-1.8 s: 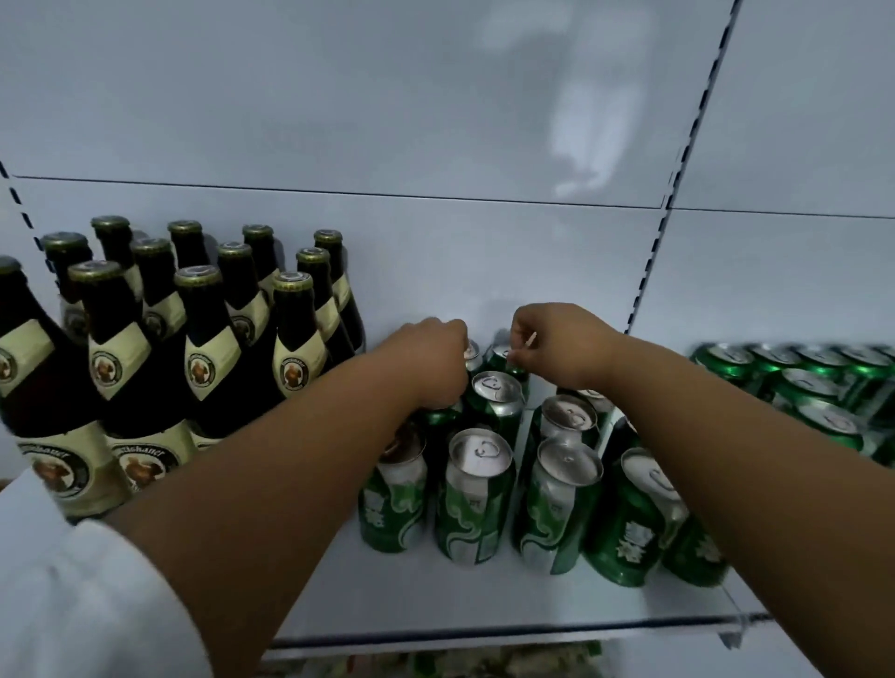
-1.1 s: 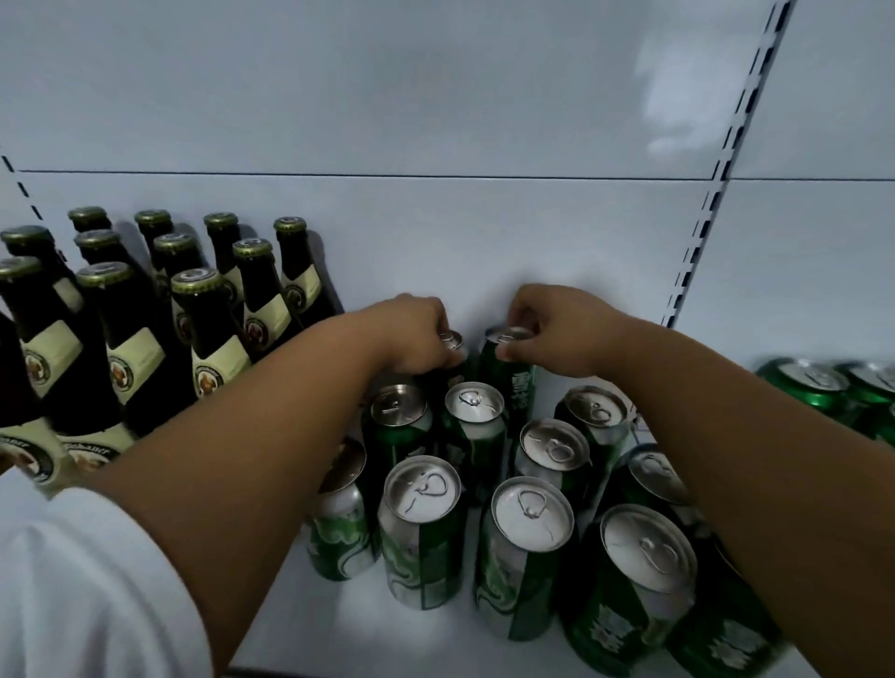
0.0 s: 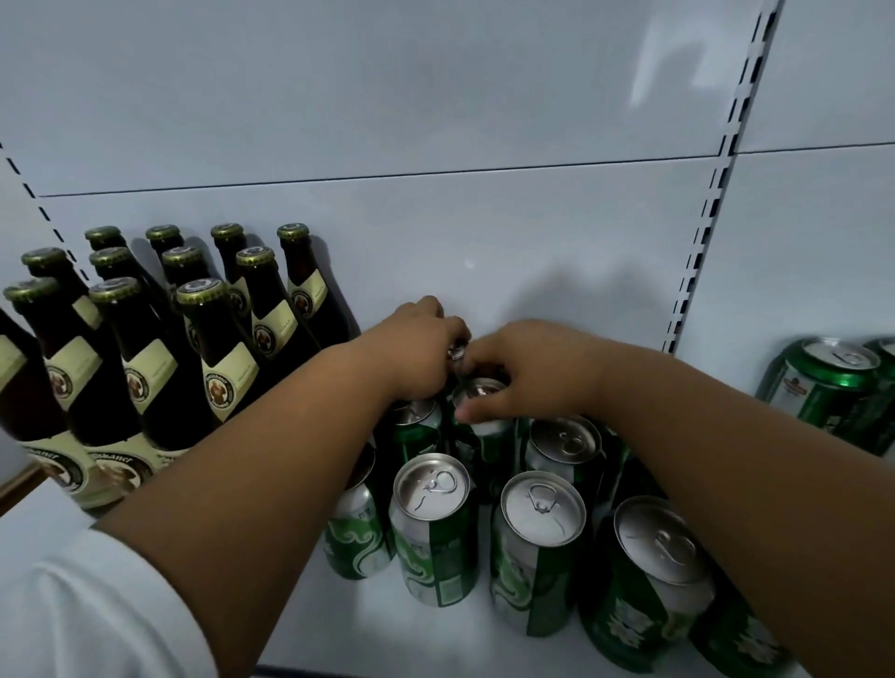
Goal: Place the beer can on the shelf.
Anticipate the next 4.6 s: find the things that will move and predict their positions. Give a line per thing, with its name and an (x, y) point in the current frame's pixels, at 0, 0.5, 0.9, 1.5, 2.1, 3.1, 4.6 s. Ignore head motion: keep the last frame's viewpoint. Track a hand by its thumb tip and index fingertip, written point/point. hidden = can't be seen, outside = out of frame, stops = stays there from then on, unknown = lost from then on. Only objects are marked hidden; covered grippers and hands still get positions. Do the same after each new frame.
green Snow beer can: (450, 372) (458, 386) (460, 390) (458, 400) (458, 400) (458, 400) hidden
green Snow beer can: (503, 374) (500, 383) (497, 391) stops
green Snow beer can: (482, 431) (509, 388) (574, 327) (554, 376) (562, 374) stops
green Snow beer can: (609, 418) (609, 418) (609, 418) (609, 418) (636, 416) (622, 402) (612, 435)
left hand: (455, 366)/(467, 333) (455, 363)/(467, 327) (468, 352)/(466, 327) (486, 364)/(492, 327) (476, 355)/(496, 330) (470, 359)/(481, 323) (466, 368)/(462, 339)
right hand: (453, 413)/(467, 385) (516, 377)/(495, 333) (596, 313)/(571, 278) (556, 380)/(541, 338) (618, 391)/(622, 373) (602, 382)/(615, 352) (511, 406)/(535, 387)

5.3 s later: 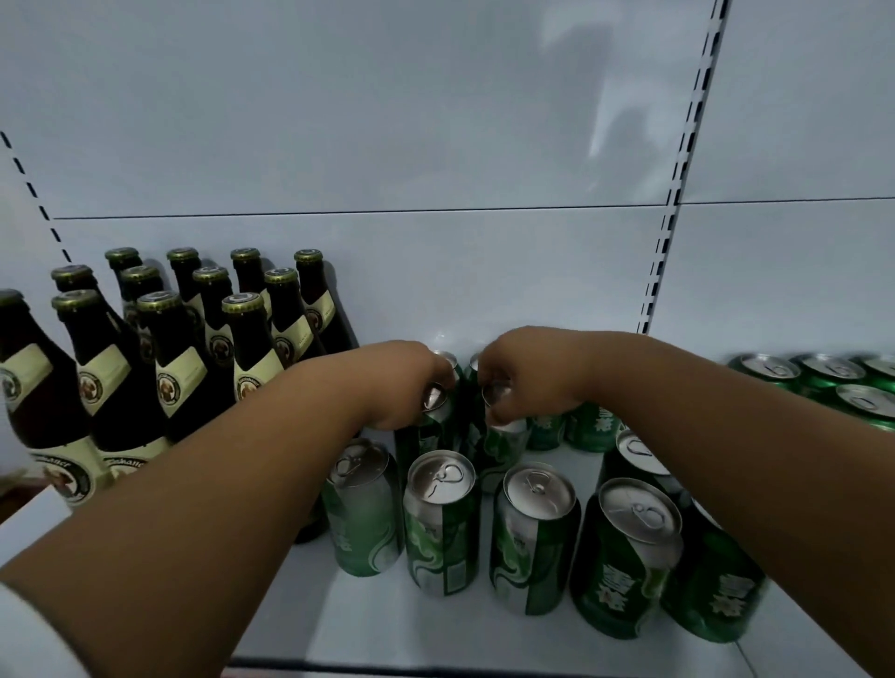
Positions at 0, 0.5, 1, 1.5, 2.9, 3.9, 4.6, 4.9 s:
green Snow beer can: (425, 424) (428, 424) (427, 424) (426, 405) stops
green Snow beer can: (498, 436) (490, 437) (484, 436) (486, 403) stops
green Snow beer can: (638, 461) (638, 461) (638, 461) (638, 461) (637, 449) hidden hidden (620, 413)
green Snow beer can: (364, 509) (364, 509) (364, 509) (364, 509) (364, 509) (374, 522) (408, 501) (414, 494)
green Snow beer can: (442, 523) (442, 523) (442, 523) (442, 523) (442, 523) (442, 523) (481, 497) (486, 487)
green Snow beer can: (534, 538) (534, 538) (534, 538) (538, 520) (555, 410) stops
left hand: (420, 405)/(458, 378) (429, 404)/(459, 382) (427, 406)/(459, 380) (459, 410)/(494, 380) (559, 422)/(576, 380) (371, 452)/(387, 421) (412, 464)/(429, 421) (434, 465)/(427, 416)
right hand: (486, 417)/(491, 395) (476, 416)/(476, 401) (503, 426)/(481, 390) (542, 502)/(514, 447) (621, 434)/(624, 411) (503, 491)/(479, 454) (484, 488)/(472, 453) (487, 479)/(474, 437)

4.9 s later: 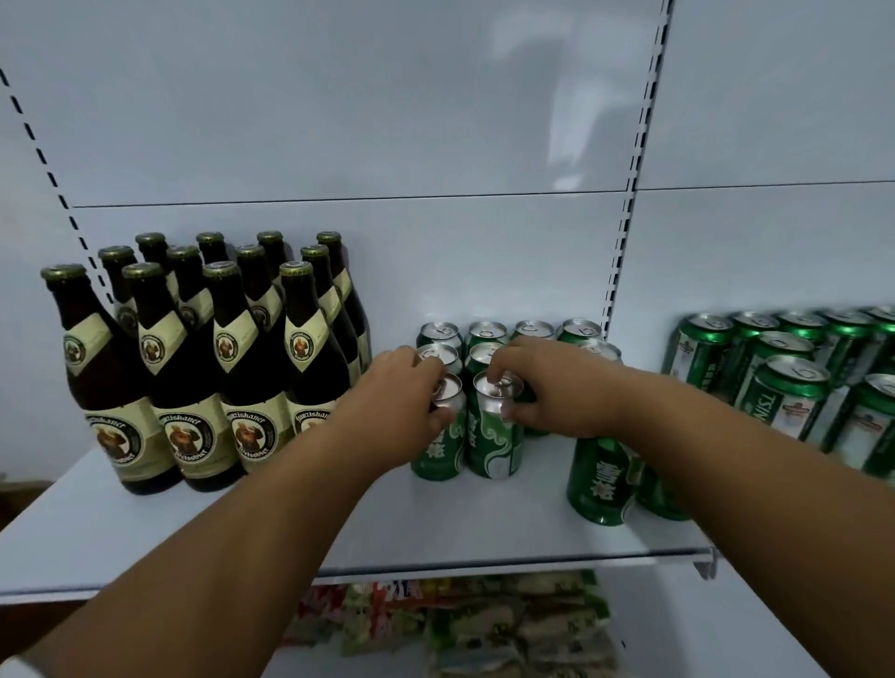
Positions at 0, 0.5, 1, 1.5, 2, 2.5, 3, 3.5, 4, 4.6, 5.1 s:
green Snow beer can: (439, 431) (438, 417) (437, 404) (437, 404) (437, 404) (435, 427) (439, 426) (444, 425) (436, 434) (450, 424) (449, 421)
green Snow beer can: (604, 477) (598, 464) (559, 422) stops
green Snow beer can: (667, 493) (667, 493) (667, 493) (638, 440) (621, 420) (610, 423) (612, 426) (616, 426) (622, 425) (625, 416) (626, 418)
left hand: (456, 405)/(444, 368) (493, 417)/(520, 365) (542, 428)/(537, 360) (587, 408)/(600, 356) (567, 409)/(576, 355) (397, 377)/(410, 375) (429, 353)/(428, 350) (438, 357)/(454, 345) (424, 366)/(438, 355) (401, 370)/(399, 359) (482, 440)/(424, 369)
right hand: (501, 410)/(488, 379) (587, 449)/(580, 407) (559, 411)/(558, 368) (651, 432)/(626, 383) (618, 391)/(631, 333) (665, 365)/(619, 365) (642, 341)/(589, 351) (640, 339)/(587, 338) (643, 339)/(593, 336) (651, 363)/(640, 368) (620, 429)/(639, 383)

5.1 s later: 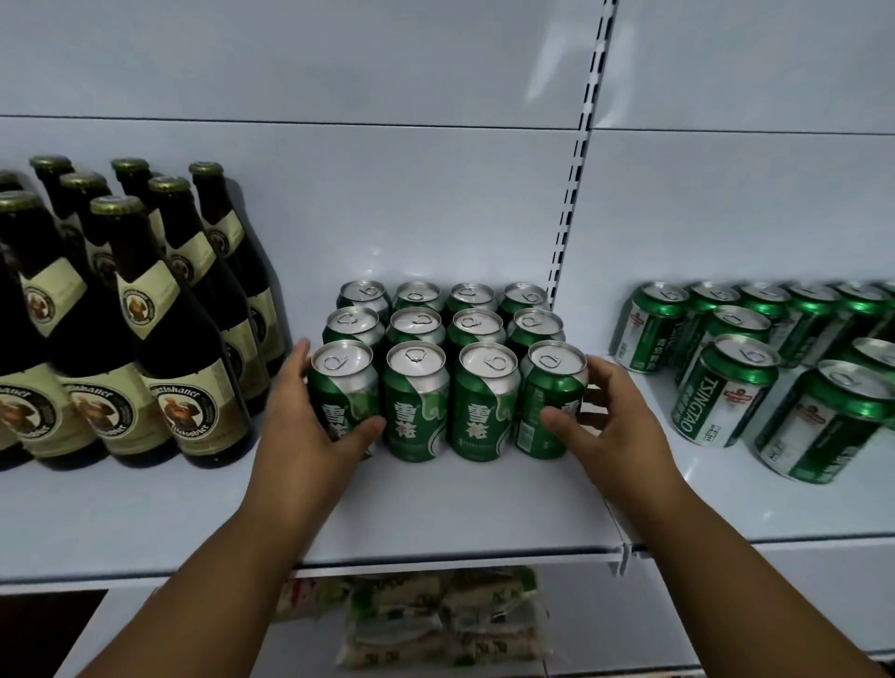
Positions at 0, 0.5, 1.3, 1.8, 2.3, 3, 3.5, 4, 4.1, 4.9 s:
green Snow beer can: (345, 398) (348, 401) (353, 405) (353, 405) (347, 413) (339, 434) (350, 402) (350, 401) (350, 401) (414, 417)
green Snow beer can: (482, 401) (482, 401) (481, 404) (534, 387) stops
green Snow beer can: (550, 400) (547, 400) (533, 424) (536, 406) (527, 412) (532, 422) (551, 402) (551, 401) (551, 399) (556, 394)
left hand: (383, 420)/(317, 337) (412, 421)/(421, 357) (342, 421)/(351, 356) (358, 422)/(358, 359) (374, 414)/(373, 338) (429, 389)/(449, 314) (306, 331)/(350, 333) (323, 325)/(366, 328) (325, 326)/(368, 333) (411, 326)/(399, 284)
right hand: (541, 412)/(570, 360) (521, 417)/(563, 360) (496, 413)/(495, 357) (509, 401)/(529, 340) (505, 362)/(536, 334) (501, 350)/(522, 308) (596, 340)/(537, 350) (580, 314)/(525, 330) (581, 312)/(523, 330) (479, 318)/(493, 287)

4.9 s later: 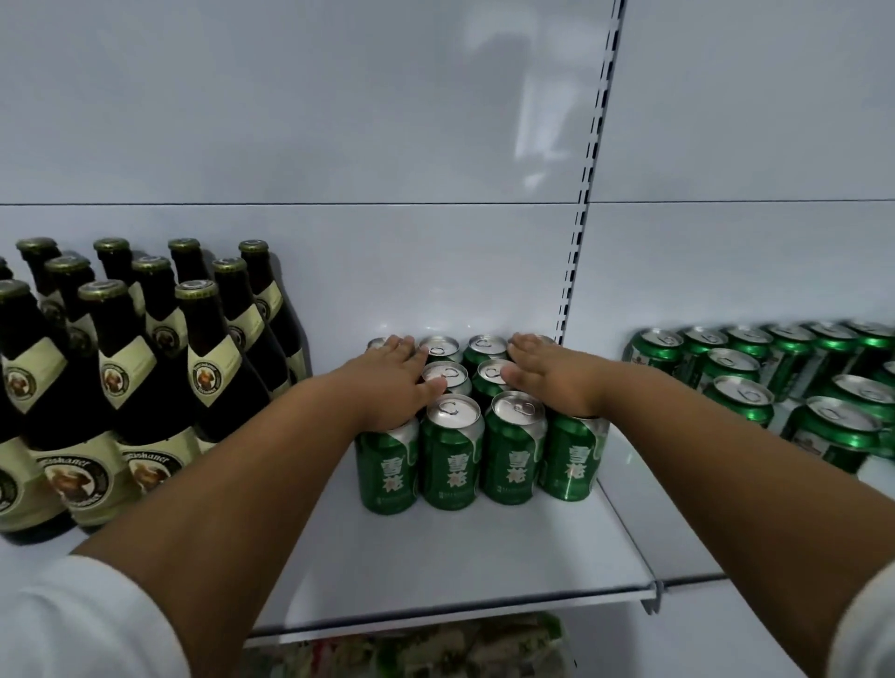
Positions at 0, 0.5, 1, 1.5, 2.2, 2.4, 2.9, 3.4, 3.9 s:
green Tsingtao beer can: (727, 368) (734, 369) (741, 370) (719, 372) (676, 372) (676, 375) (682, 387) (684, 386) (695, 377)
green Tsingtao beer can: (738, 400) (738, 400) (738, 400) (738, 400) (738, 400) (738, 400) (738, 400) (738, 400) (755, 439)
left hand: (438, 380)/(422, 341) (617, 385)/(614, 333) (730, 381)/(708, 347) (651, 387)/(639, 366) (685, 395)/(666, 365) (686, 397)/(671, 369) (692, 405)/(650, 372) (688, 411)/(661, 369) (723, 453)/(717, 411)
right hand: (501, 371)/(509, 340) (677, 366)/(674, 336) (752, 363)/(739, 358) (711, 365)/(729, 346) (667, 323)/(697, 319) (667, 329)/(694, 328) (675, 368)/(689, 351) (692, 349)/(693, 347) (773, 428)/(735, 374)

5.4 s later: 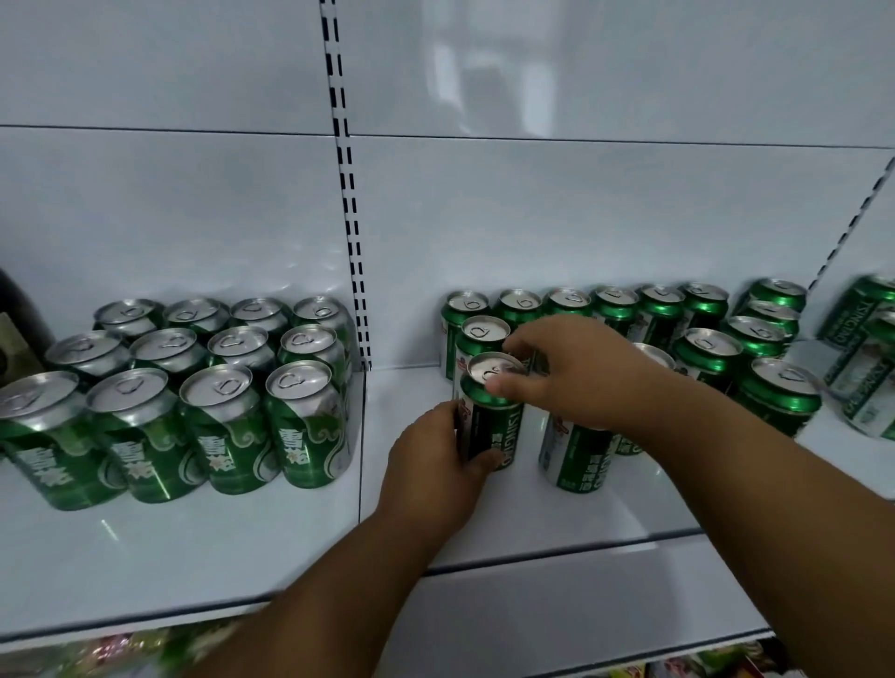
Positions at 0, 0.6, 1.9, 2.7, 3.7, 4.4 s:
green Tsingtao beer can: (579, 450) (560, 414) (508, 366) (502, 376) stops
green Tsingtao beer can: (640, 405) (640, 405) (640, 405) (582, 405) (565, 410) (565, 410)
green Tsingtao beer can: (706, 358) (706, 358) (706, 358) (706, 358) (717, 369) (648, 352)
left hand: (501, 449)/(482, 407) (511, 373)/(496, 331) (546, 345)/(551, 312) (619, 382)/(613, 355) (712, 359)/(706, 320) (637, 326)/(652, 298)
right hand: (485, 382)/(507, 360) (540, 408)/(531, 341) (551, 420)/(545, 383) (575, 427)/(605, 390) (656, 424)/(696, 375) (637, 403)/(668, 362)

